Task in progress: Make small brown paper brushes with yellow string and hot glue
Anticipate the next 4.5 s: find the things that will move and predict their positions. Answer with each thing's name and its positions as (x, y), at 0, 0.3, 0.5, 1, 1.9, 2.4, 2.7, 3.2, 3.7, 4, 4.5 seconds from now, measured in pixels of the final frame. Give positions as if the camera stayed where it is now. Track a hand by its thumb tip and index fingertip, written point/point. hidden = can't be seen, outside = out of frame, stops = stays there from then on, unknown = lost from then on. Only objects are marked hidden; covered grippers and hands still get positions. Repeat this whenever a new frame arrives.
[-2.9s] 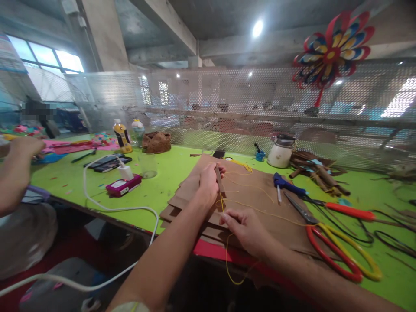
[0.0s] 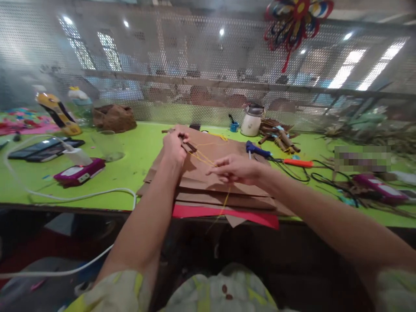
rolled brown paper tube: (188, 146) (181, 144) (180, 144) (205, 168) (214, 172) (212, 167) (213, 169) (215, 168) (224, 162) (227, 158) (229, 160)
yellow string: (204, 159) (219, 151) (214, 159) (187, 189) (194, 199) (195, 191) (194, 191) (192, 189) (198, 192) (198, 190) (201, 191)
left hand: (180, 127)/(178, 127) (170, 126)/(166, 127) (181, 128)/(180, 125) (225, 164)/(236, 159) (233, 165)/(229, 170) (233, 157)/(224, 167) (233, 160)/(225, 169) (232, 161)/(227, 171) (234, 164)/(234, 164) (238, 162)/(237, 166) (240, 164)/(240, 160)
right hand: (213, 171)/(209, 174) (264, 156)/(261, 163) (293, 170)/(289, 182) (240, 158)/(215, 147) (239, 160)/(242, 161) (268, 155)/(266, 154) (258, 146)/(252, 144) (232, 165)/(227, 166) (238, 164)/(238, 167) (256, 148)/(252, 156) (261, 134)/(262, 140)

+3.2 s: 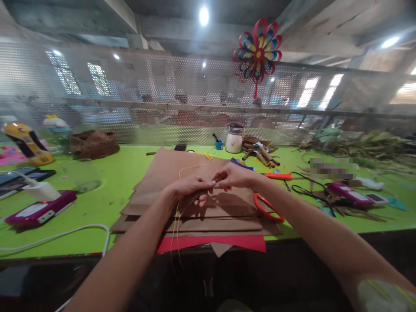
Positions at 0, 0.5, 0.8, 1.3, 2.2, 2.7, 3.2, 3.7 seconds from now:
rolled brown paper tube: (199, 192) (209, 185) (211, 180) (214, 182) (214, 181) (202, 191) (205, 184) (206, 184)
yellow string: (176, 218) (183, 220) stops
left hand: (215, 184)/(212, 194) (218, 186)/(219, 186) (222, 184)/(222, 187) (224, 186)/(225, 181) (222, 188)/(221, 192) (216, 192)/(213, 196) (204, 190)/(201, 194) (205, 190)/(208, 189)
right hand: (216, 188)/(212, 189) (223, 185)/(224, 189) (236, 169)/(235, 177) (240, 155)/(243, 161) (224, 180)/(215, 177) (216, 189)/(212, 194) (242, 184)/(241, 187) (240, 225)/(240, 230)

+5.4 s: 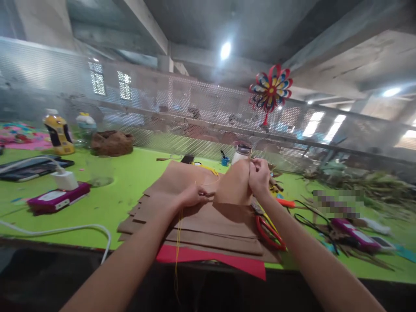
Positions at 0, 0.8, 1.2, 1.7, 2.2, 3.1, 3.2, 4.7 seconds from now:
rolled brown paper tube: (207, 194) (200, 177) (205, 185) (211, 196) (200, 176) (211, 198) stops
yellow string: (179, 227) (178, 237) (176, 233) (175, 227) (177, 220) (174, 229) stops
small brown paper sheet: (233, 187) (207, 205) (215, 200) (220, 205) (218, 201) (223, 217) stops
blue hot glue gun: (246, 186) (246, 186) (246, 186) (246, 186) (246, 186) (246, 186) hidden (234, 194)
left hand: (211, 201)/(207, 204) (201, 179)/(204, 173) unknown
right hand: (251, 164)/(251, 162) (221, 237)/(212, 238) (231, 210)/(225, 212) (243, 214)/(243, 220) (228, 220)/(224, 220) (251, 190)/(246, 191) unknown

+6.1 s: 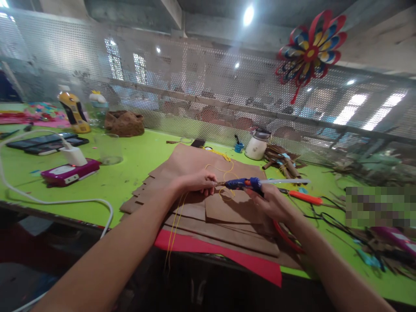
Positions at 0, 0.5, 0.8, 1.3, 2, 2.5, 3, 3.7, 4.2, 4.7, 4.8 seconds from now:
rolled brown paper tube: (218, 184) (219, 184) (220, 186) (221, 194) (220, 195) (222, 190) (222, 183) stops
blue hot glue gun: (246, 185) (248, 180) (250, 179) (248, 183) (246, 184) (253, 182) (254, 177) stops
left hand: (219, 186)/(216, 191) (218, 187)/(216, 191) (222, 190)/(218, 194) (220, 197)/(220, 202) (220, 199)/(219, 203) (221, 196)/(220, 199) (221, 187)/(228, 186) (221, 186)/(229, 185) unknown
right hand: (248, 190)/(253, 198) (251, 186)/(253, 197) (252, 184)/(252, 196) (251, 187)/(253, 199) (250, 188)/(251, 201) (260, 184)/(258, 195) (259, 181)/(255, 189) (260, 182)/(256, 192) stops

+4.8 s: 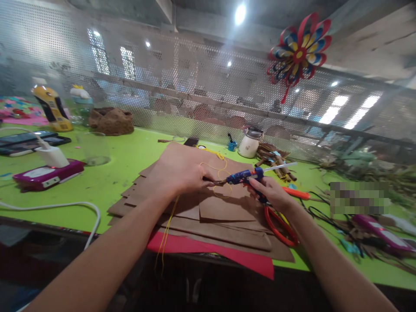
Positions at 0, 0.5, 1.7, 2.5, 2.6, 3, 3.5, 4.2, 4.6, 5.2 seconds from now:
right hand: (250, 181)/(250, 191) (254, 179)/(252, 189) (250, 179)/(245, 187) (256, 175)/(250, 182) (255, 175)/(249, 182) (251, 176)/(247, 184) (251, 178)/(249, 187) (251, 178)/(249, 187) (254, 177)/(250, 185) (249, 178)/(251, 192)

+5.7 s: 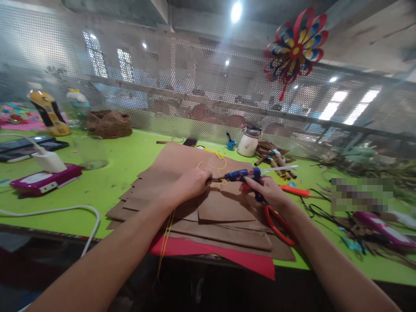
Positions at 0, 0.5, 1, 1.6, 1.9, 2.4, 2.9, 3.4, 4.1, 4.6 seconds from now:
blue hot glue gun: (243, 175) (242, 174) (243, 175) (244, 175) (244, 175) (246, 175) (244, 177) (262, 163) (253, 161) (244, 166)
left hand: (209, 182)/(208, 183) (209, 183)/(208, 184) (208, 183)/(208, 185) (209, 184)/(211, 186) (210, 184)/(211, 187) (212, 184)/(213, 186) (213, 186)/(215, 187) (213, 188)/(218, 190) (211, 186)/(214, 188) (210, 186)/(211, 189)
right hand: (246, 180)/(242, 189) (245, 179)/(250, 195) (245, 181)/(252, 193) (248, 179)/(247, 192) (249, 179)/(246, 190) (250, 179)/(244, 186) (249, 180)/(246, 191) (264, 167)/(258, 171) (251, 166)/(253, 167) (247, 166)/(247, 163)

